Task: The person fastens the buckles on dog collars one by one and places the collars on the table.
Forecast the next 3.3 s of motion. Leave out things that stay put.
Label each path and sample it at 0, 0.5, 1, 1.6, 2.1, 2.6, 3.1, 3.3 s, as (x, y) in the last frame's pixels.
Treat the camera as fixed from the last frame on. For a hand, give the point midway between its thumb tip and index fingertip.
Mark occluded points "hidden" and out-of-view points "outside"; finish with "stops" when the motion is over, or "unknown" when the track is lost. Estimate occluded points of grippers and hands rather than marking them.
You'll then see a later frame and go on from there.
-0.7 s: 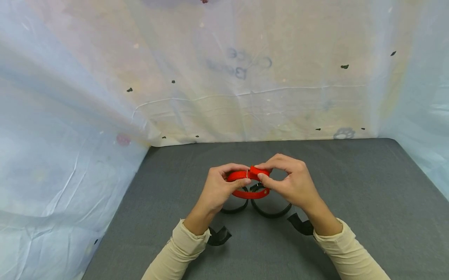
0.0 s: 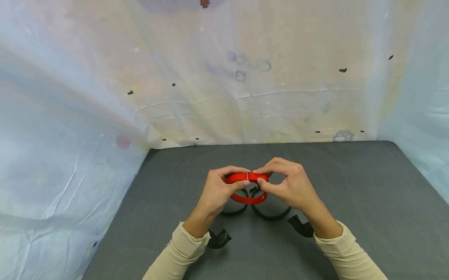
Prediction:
red dog collar: (248, 187) (248, 187) (248, 186) (248, 183) (248, 183) (250, 185) (247, 178) (247, 176)
left hand: (248, 178) (248, 178) (246, 174) (244, 171) (239, 168) (241, 170) (231, 161) (229, 161)

